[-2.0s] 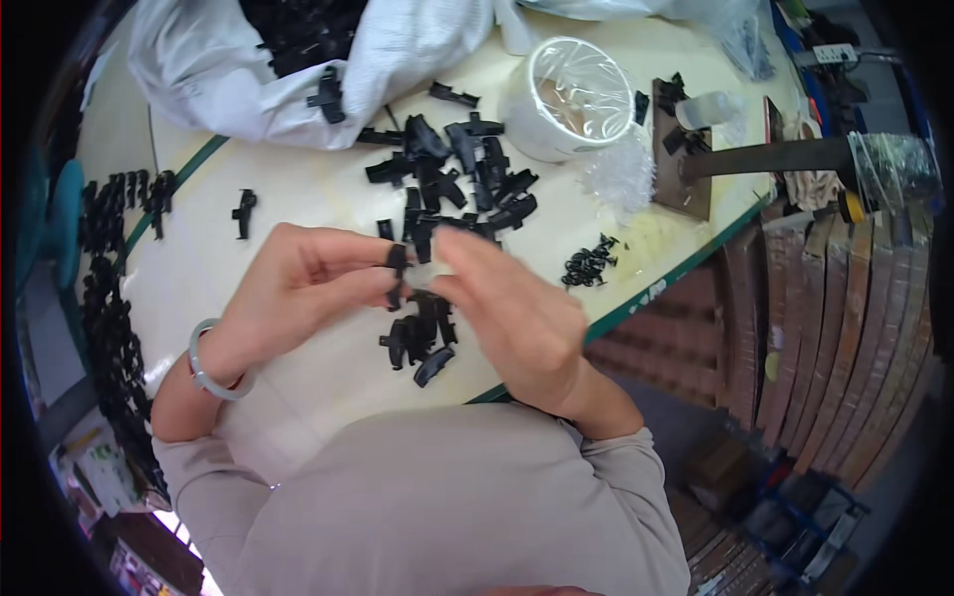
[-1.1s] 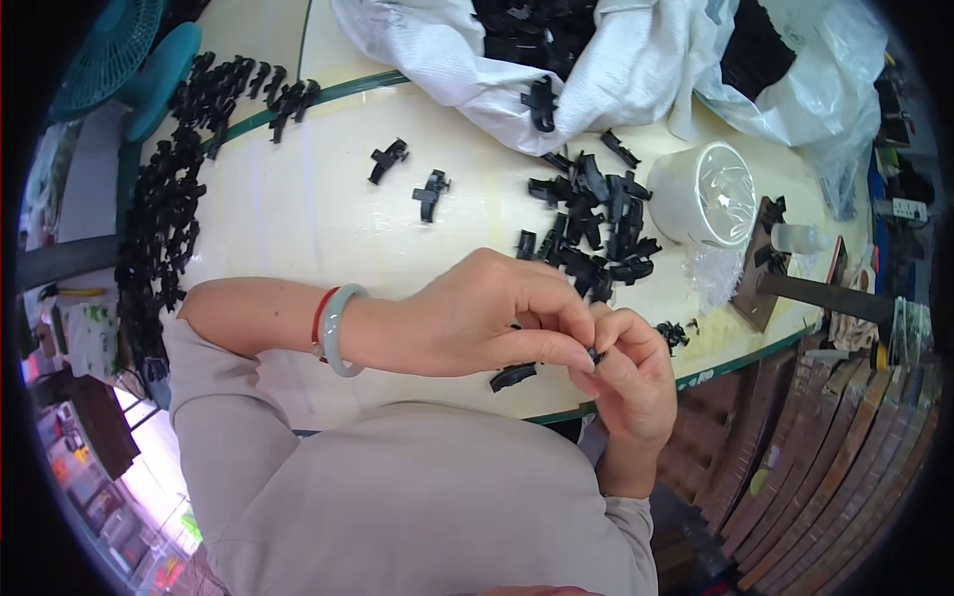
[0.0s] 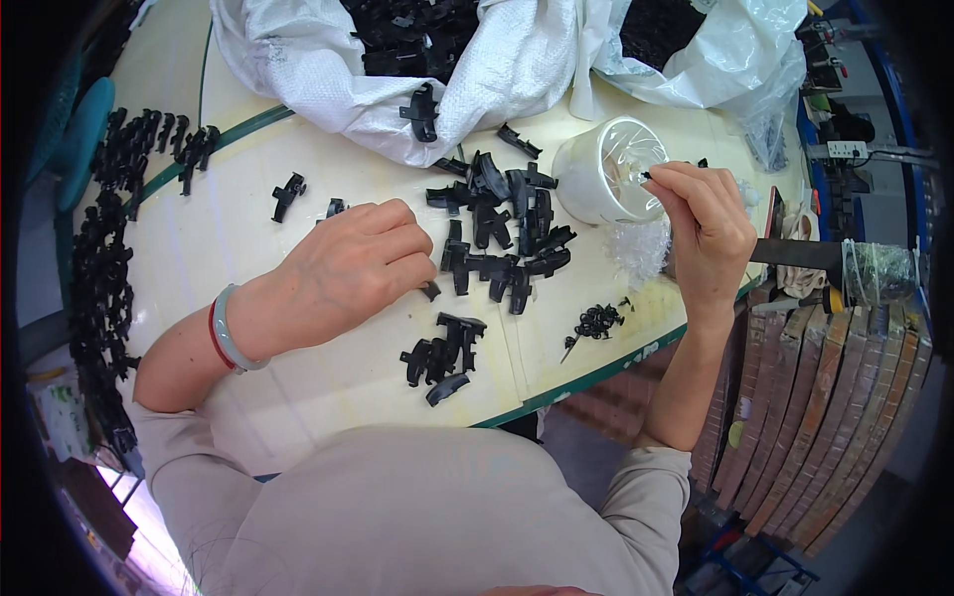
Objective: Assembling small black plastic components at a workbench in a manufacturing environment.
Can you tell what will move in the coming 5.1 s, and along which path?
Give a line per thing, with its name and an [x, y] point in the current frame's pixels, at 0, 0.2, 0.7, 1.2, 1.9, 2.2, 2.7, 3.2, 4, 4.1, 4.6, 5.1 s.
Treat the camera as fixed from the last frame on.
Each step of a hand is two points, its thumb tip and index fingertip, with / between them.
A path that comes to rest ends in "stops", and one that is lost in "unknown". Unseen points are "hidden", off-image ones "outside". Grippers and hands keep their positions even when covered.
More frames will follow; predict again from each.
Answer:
black plastic latch body: [429, 289] [455, 284] [469, 295] [470, 301] [437, 286] hidden hidden hidden [302, 197] stops
small black plastic pin: [645, 176] [639, 172] [590, 258] [494, 287] hidden hidden hidden hidden hidden hidden hidden hidden
small black plastic pin: hidden hidden hidden hidden hidden hidden [609, 300] [580, 309] [559, 331] [537, 338] [509, 334] [526, 326]
left hand: [403, 286]/[420, 273] [424, 289]/[435, 272] [465, 287]/[490, 274] [461, 294]/[492, 268] [420, 277]/[435, 252] [347, 225]/[352, 203] [313, 315]/[412, 193] [74, 367]/[511, 68] [486, 292]/[511, 312] [500, 329]/[500, 363] [492, 335]/[491, 351] [452, 352]/[443, 333]
right hand: [657, 188]/[662, 175] [651, 184]/[654, 170] [592, 270]/[598, 247] [502, 294]/[504, 279] [485, 300]/[509, 260] [617, 316]/[623, 304] [611, 310]/[617, 307] [571, 322]/[580, 321] [562, 331]/[573, 340] [541, 339]/[553, 348] [500, 345]/[514, 322] [537, 327]/[543, 306]

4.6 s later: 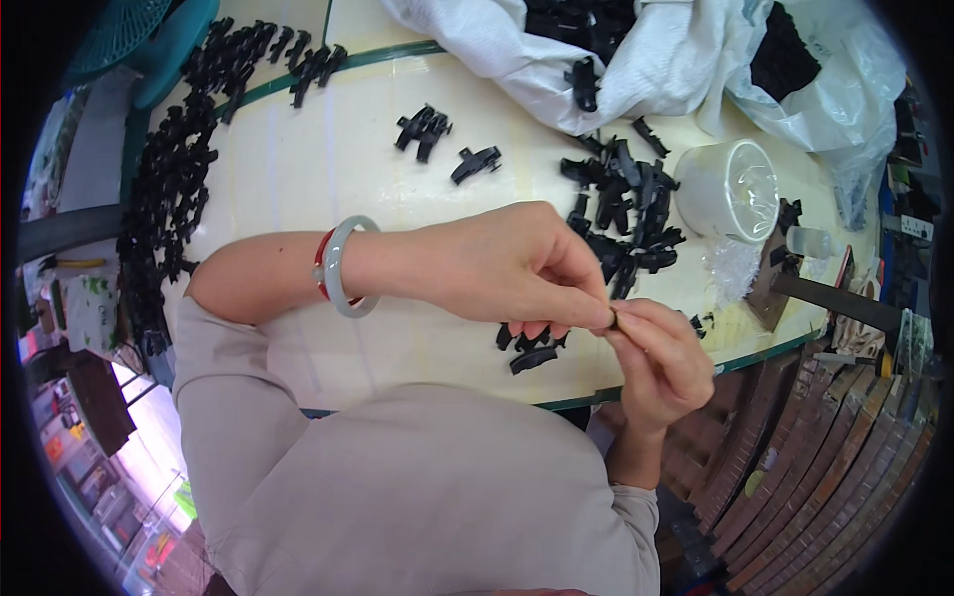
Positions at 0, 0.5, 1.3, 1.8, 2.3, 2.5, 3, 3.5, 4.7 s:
black plastic latch body: hidden hidden [535, 294] [603, 259] [600, 278] [603, 276] [596, 279] hidden [443, 141]
small black plastic pin: [614, 319] [629, 316] [756, 204] [654, 280] [628, 273] [623, 268] hidden hidden hidden
left hand: [602, 316]/[591, 332] [554, 325]/[546, 305] [522, 308]/[547, 275] [605, 263]/[626, 249] [594, 265]/[624, 262] [594, 268]/[626, 265] [591, 272]/[615, 263] [480, 185]/[496, 153] [587, 309]/[586, 305]
right hand: [598, 328]/[623, 308] [636, 320]/[652, 299] [760, 225]/[766, 208] [646, 292]/[666, 271] [623, 287]/[647, 268] [617, 285]/[642, 265] [621, 292]/[635, 267] [685, 327]/[695, 314] [602, 328]/[618, 305]

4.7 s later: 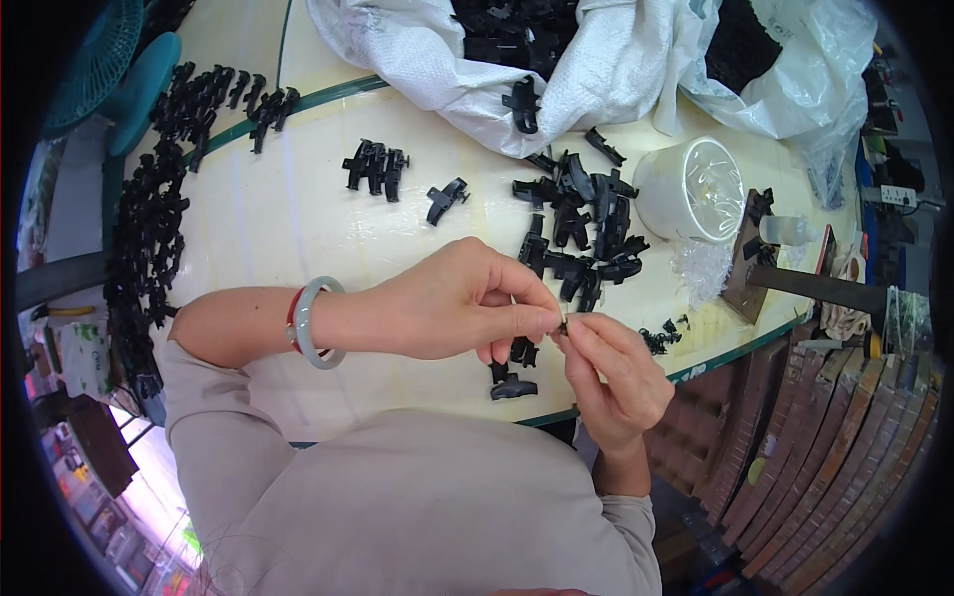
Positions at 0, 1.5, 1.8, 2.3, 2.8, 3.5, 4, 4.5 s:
black plastic latch body: [532, 250] [559, 282] [561, 290] [559, 296] [519, 283] [424, 169] stops
small black plastic pin: [563, 325] [603, 304] [589, 286] [578, 285] hidden hidden hidden hidden
left hand: [548, 328]/[548, 323] [545, 283]/[563, 287] [546, 282]/[566, 291] [545, 293]/[560, 296] [504, 281]/[511, 278] [518, 308]/[535, 279] [557, 335]/[576, 316] [549, 327]/[570, 318]
right hand: [568, 343]/[579, 321] [599, 317]/[614, 293] [587, 302]/[605, 280] [582, 298]/[592, 278] [572, 307]/[596, 277] [630, 332]/[638, 324] [589, 343]/[592, 321] [590, 340]/[592, 317]

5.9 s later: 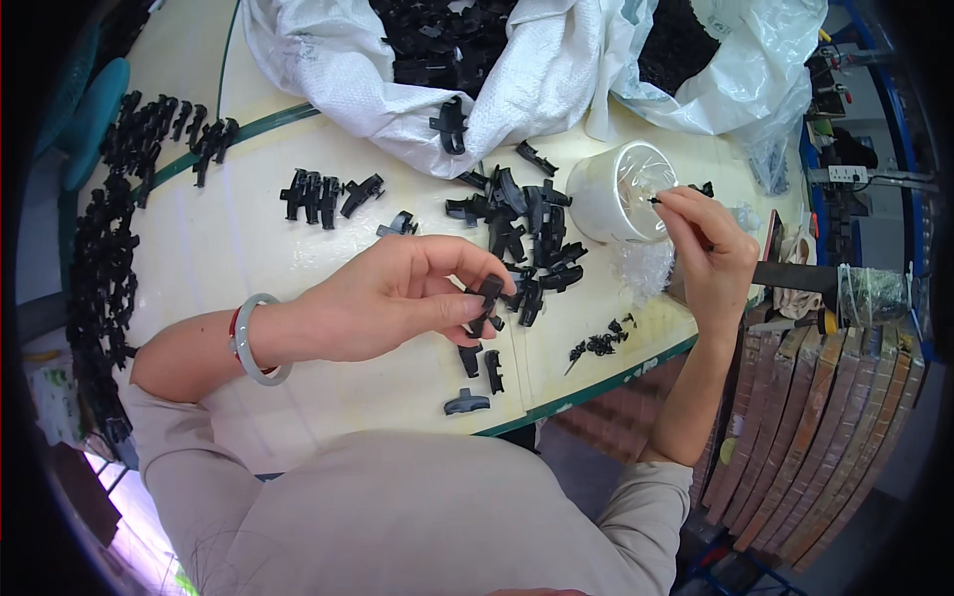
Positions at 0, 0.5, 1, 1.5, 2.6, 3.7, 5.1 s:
black plastic latch body: [483, 304] [502, 301] [501, 307] [491, 303] hidden [332, 186] [332, 186]
black plastic latch body: [470, 359] [470, 359] [470, 359] [470, 359] [470, 359] hidden [514, 305]
small black plastic pin: [654, 200] [556, 290] [522, 293] [507, 290] hidden hidden hidden
small black plastic pin: hidden hidden hidden hidden hidden [534, 343] [633, 273]
left hand: [477, 310]/[507, 291] [491, 300]/[522, 277] [488, 304]/[515, 282] [484, 302]/[505, 283] [333, 216]/[333, 183] [491, 353]/[514, 337] [505, 314]/[522, 297]
right hand: [665, 212]/[669, 196] [555, 306]/[562, 278] [521, 307]/[532, 285] [515, 303]/[514, 285] [588, 356]/[593, 343] [540, 354]/[538, 333] [631, 286]/[642, 262]

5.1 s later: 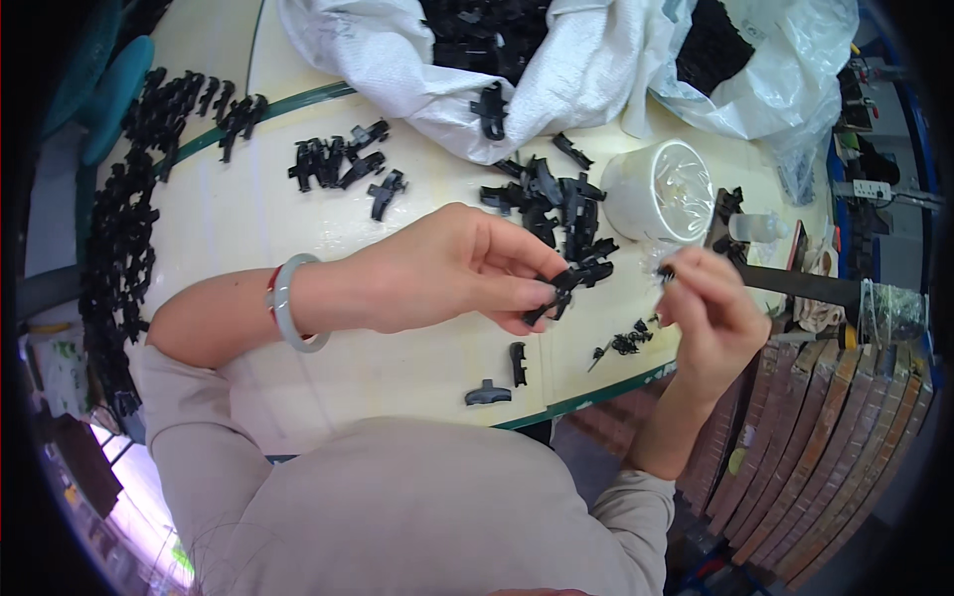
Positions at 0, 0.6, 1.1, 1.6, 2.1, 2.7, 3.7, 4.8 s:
black plastic latch body: [549, 297] [556, 301] [556, 300] [546, 301] [463, 241] [378, 182] stops
small black plastic pin: [665, 273] [580, 291] [578, 291] hidden hidden hidden hidden hidden
small black plastic pin: hidden hidden hidden hidden hidden [560, 364] [633, 284] [657, 262]
left hand: [535, 306]/[553, 290] [546, 300]/[574, 278] [546, 298]/[571, 281] [528, 297]/[551, 279] [398, 222]/[407, 190] [558, 353]/[547, 398] [492, 230]/[503, 204] [527, 226]/[526, 210]
right hand: [662, 286]/[674, 262] [574, 303]/[591, 287] [576, 304]/[592, 287] [568, 303]/[576, 282] [619, 358]/[628, 339] [555, 361]/[573, 355] [632, 300]/[645, 282] [665, 278]/[670, 261]

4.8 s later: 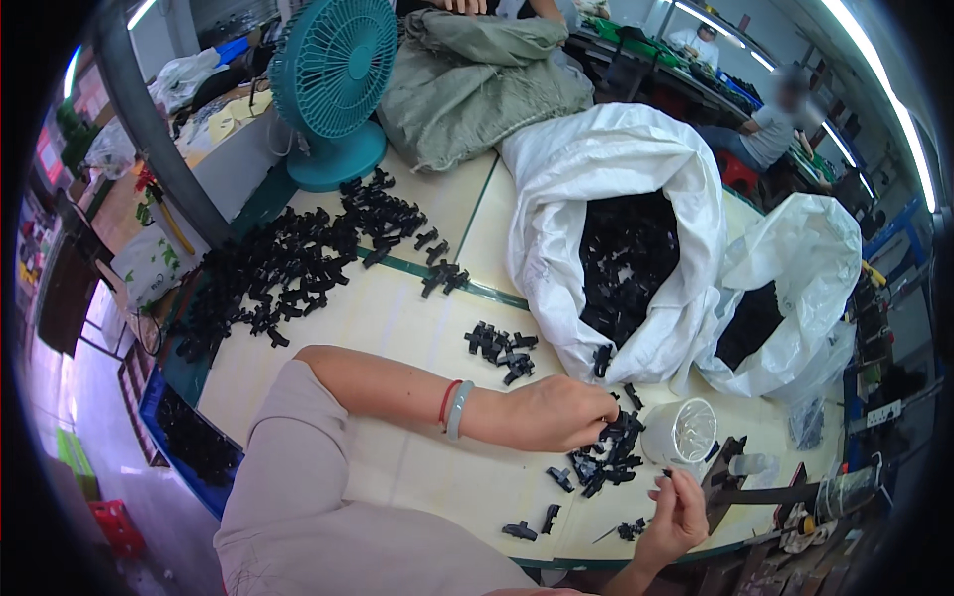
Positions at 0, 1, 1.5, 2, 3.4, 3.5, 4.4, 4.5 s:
black plastic latch body: hidden [600, 460] [600, 470] hidden [590, 456] [573, 434] hidden hidden
small black plastic pin: [666, 472] [627, 480] [621, 470] hidden hidden hidden hidden hidden
left hand: [595, 428]/[598, 419] [593, 466]/[615, 451] [595, 463]/[612, 460] unknown
right hand: [669, 484]/[675, 471] [617, 487]/[635, 477] [617, 481]/[634, 470] unknown

